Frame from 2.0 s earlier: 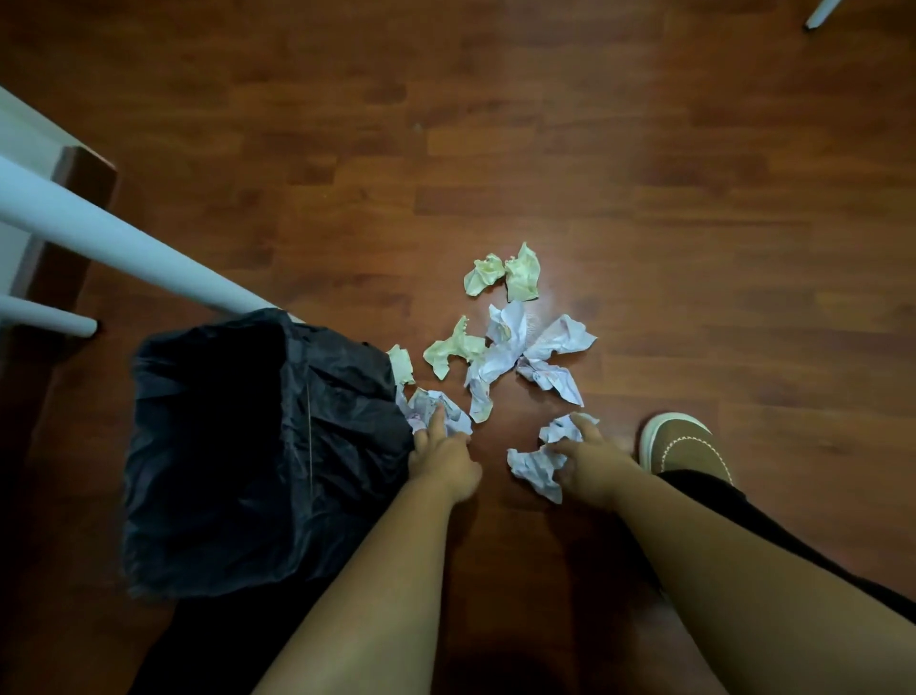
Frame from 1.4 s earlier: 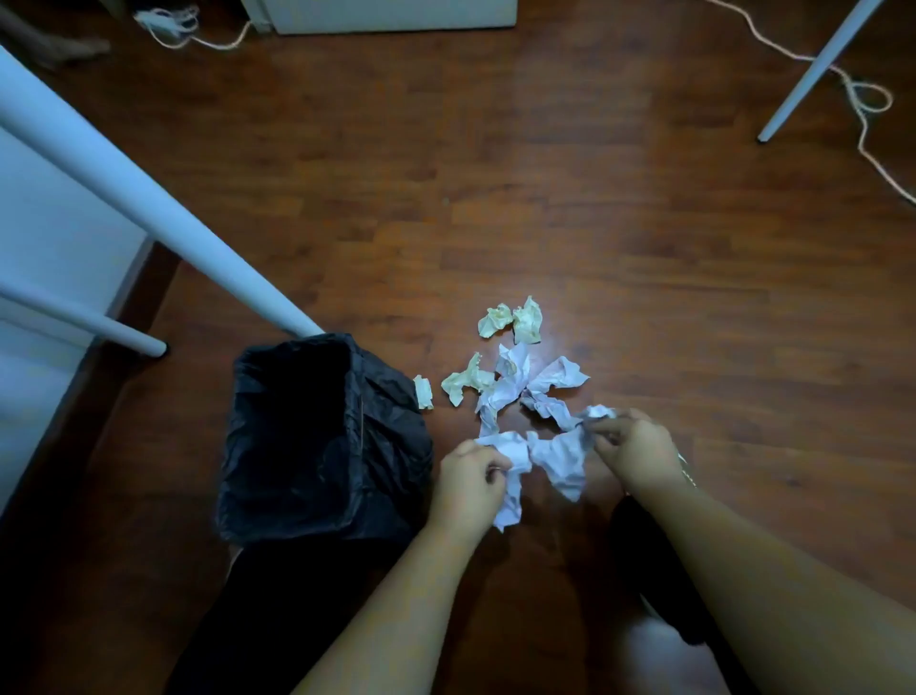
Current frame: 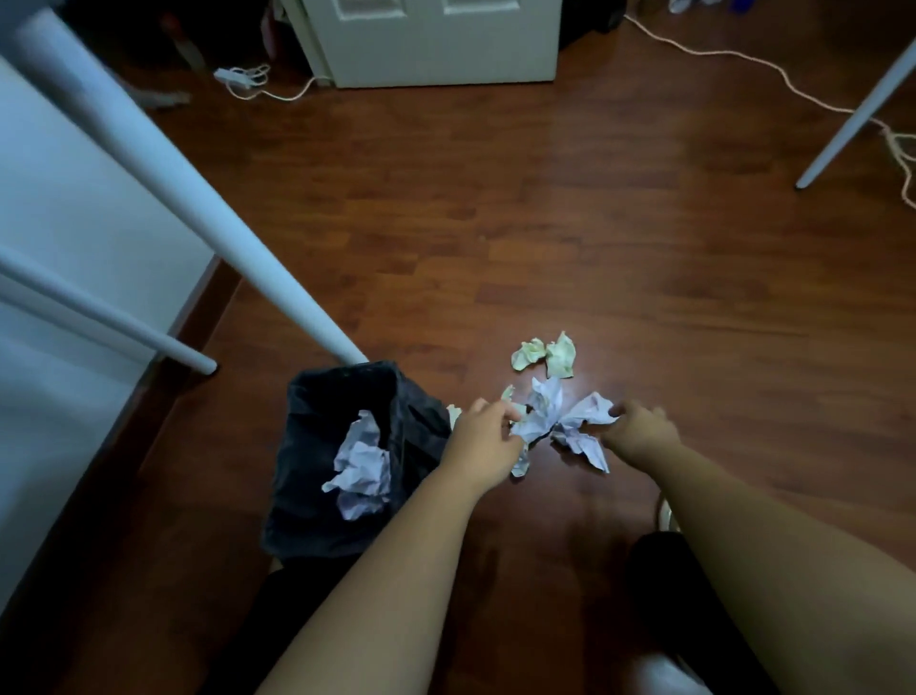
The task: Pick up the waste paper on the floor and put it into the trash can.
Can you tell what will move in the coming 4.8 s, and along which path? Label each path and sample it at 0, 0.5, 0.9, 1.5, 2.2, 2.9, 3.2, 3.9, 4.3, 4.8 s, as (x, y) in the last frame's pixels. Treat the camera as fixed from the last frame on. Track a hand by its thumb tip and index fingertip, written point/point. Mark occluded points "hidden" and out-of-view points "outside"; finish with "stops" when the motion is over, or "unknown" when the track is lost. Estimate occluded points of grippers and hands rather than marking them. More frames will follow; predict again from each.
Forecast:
bunch of crumpled white paper: (560, 421) (560, 421) (570, 439) (570, 376) (313, 460) (326, 450) stops
crumpled pale yellow paper: (511, 400) (511, 400) (486, 419) (510, 416) (332, 504) hidden hidden hidden hidden hidden
small pale yellow paper scrap: (454, 416) (454, 416) (445, 420) (501, 620) (501, 620) (501, 620) (504, 608) (526, 474) (430, 452) (286, 519)
bunch of pale yellow paper wads: (545, 354) (545, 354) (545, 354) (545, 354) (545, 354) (545, 354) (545, 354) (512, 375) (476, 397) (314, 537)
left hand: (515, 433)/(519, 419) (498, 425)/(490, 391) (456, 446)/(500, 417) (502, 439)/(518, 429) (287, 578)/(306, 567) (522, 635)/(501, 581) (519, 604)/(498, 583) (527, 486)/(533, 465) (451, 433)/(425, 416) (262, 515)/(191, 475)
right hand: (593, 428)/(608, 413) (570, 443)/(541, 384) (572, 458)/(552, 442) (582, 394)/(586, 376) (341, 469)/(330, 427) (564, 427)/(557, 417) (541, 395)/(532, 359) (587, 513)/(574, 520) (469, 388)/(461, 382) (329, 455)/(344, 411)

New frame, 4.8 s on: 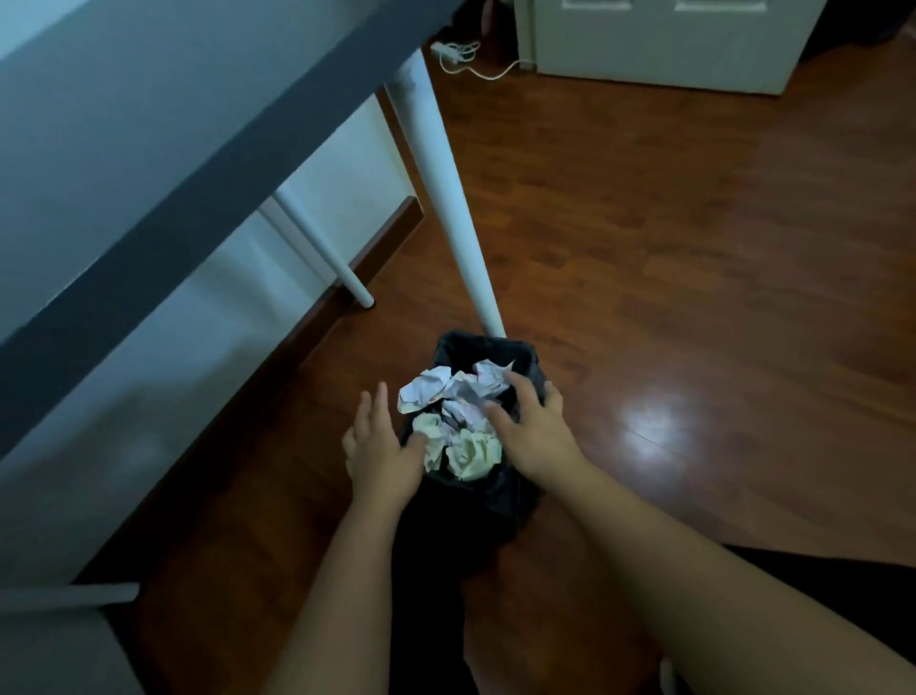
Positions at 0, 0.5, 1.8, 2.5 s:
trash can with black liner: (479, 437) (479, 437) outside outside
left hand: (419, 429)/(379, 380) (507, 445)/(488, 417) outside outside
right hand: (485, 402)/(501, 372) (551, 393)/(556, 379) outside outside

